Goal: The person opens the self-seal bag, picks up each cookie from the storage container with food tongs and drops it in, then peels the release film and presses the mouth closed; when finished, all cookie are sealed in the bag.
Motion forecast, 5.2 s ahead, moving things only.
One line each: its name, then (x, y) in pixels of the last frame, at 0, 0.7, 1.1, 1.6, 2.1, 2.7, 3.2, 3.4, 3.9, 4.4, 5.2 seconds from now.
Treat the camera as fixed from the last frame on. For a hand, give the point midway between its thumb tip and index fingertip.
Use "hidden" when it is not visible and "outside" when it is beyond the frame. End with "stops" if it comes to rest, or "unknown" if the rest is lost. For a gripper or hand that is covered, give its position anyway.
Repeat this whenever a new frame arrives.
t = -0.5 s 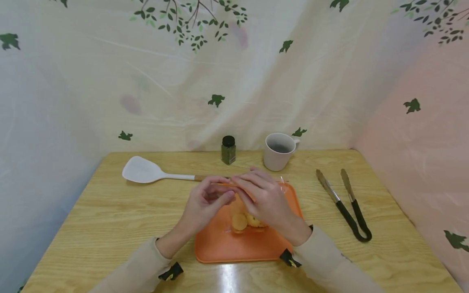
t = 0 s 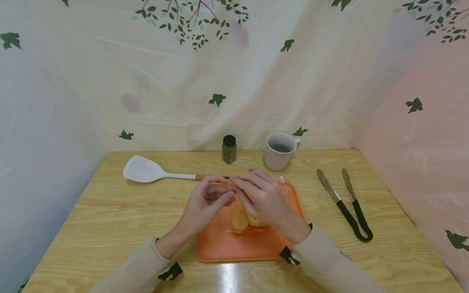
thin release film strip: hidden hidden hidden hidden hidden (237, 177) (237, 174) (239, 174) (242, 175) (254, 176) (284, 174)
left hand: (230, 189) (231, 190) (232, 192) (232, 193) (233, 195) (236, 200) (229, 191) (228, 190) (234, 205) (232, 206) (228, 207)
right hand: (233, 185) (233, 185) (236, 185) (234, 182) (235, 182) (237, 176) (244, 172) (246, 171) (246, 170) (258, 165) (297, 158)

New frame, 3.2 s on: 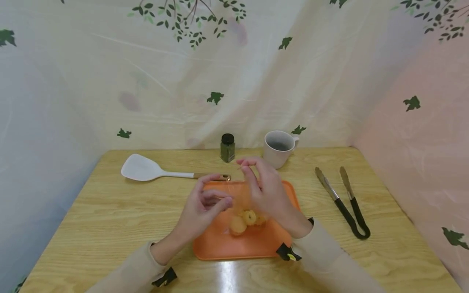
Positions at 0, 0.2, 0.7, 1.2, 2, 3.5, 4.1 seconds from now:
thin release film strip: (234, 172) (236, 172) (240, 173) (252, 174) (282, 173) (331, 163) (328, 180)
left hand: (226, 190) (225, 189) (232, 203) (230, 204) (226, 206) stops
right hand: (242, 170) (243, 169) (243, 169) (255, 163) (294, 157) (340, 152) (335, 166)

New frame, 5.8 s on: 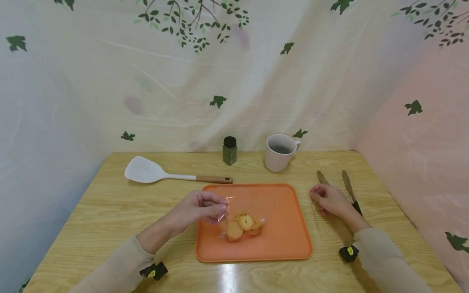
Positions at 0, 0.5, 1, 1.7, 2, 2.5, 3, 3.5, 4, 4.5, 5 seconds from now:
left hand: (228, 208) (228, 208) (228, 208) (228, 206) (228, 204) (223, 196) (222, 192) (216, 171) (236, 177) (248, 188) (248, 189)
right hand: (310, 194) (310, 188) (312, 186) (275, 196) (272, 196) (270, 191) (271, 187) stops

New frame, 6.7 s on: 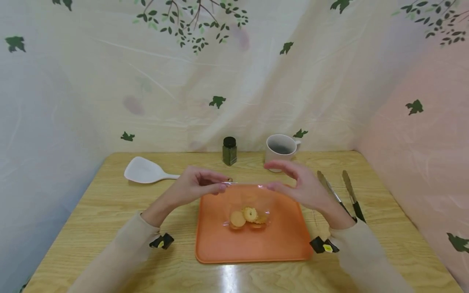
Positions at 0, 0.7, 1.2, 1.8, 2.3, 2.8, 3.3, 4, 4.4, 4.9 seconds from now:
clear self-seal bag of cookies: (248, 207) (248, 208) (248, 207) (248, 207) (248, 207) (248, 207) (248, 208) (248, 207) (247, 200) (233, 190)
left hand: (227, 186) (232, 190) (231, 190) (230, 191) (229, 192) (224, 190) (231, 213) (238, 218) (237, 214) (227, 201)
right hand: (268, 175) (242, 191) (252, 191) (270, 189) (277, 190) (277, 186) (268, 209) (257, 220) (258, 223) (245, 202)

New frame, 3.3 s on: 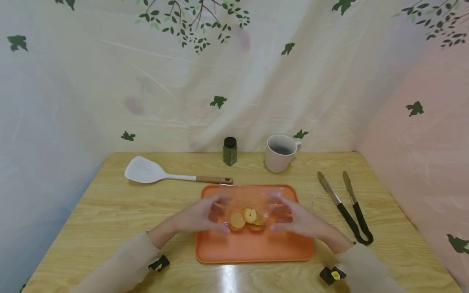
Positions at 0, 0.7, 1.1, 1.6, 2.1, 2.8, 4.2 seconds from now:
clear self-seal bag of cookies: (248, 208) (249, 207) (248, 201) (234, 190) (200, 186) (177, 208) (174, 210)
left hand: (231, 213) (238, 218) (237, 214) (228, 201) (193, 193) (166, 207) (165, 213)
right hand: (269, 209) (257, 221) (259, 223) (246, 202) (212, 195) (192, 220) (193, 222)

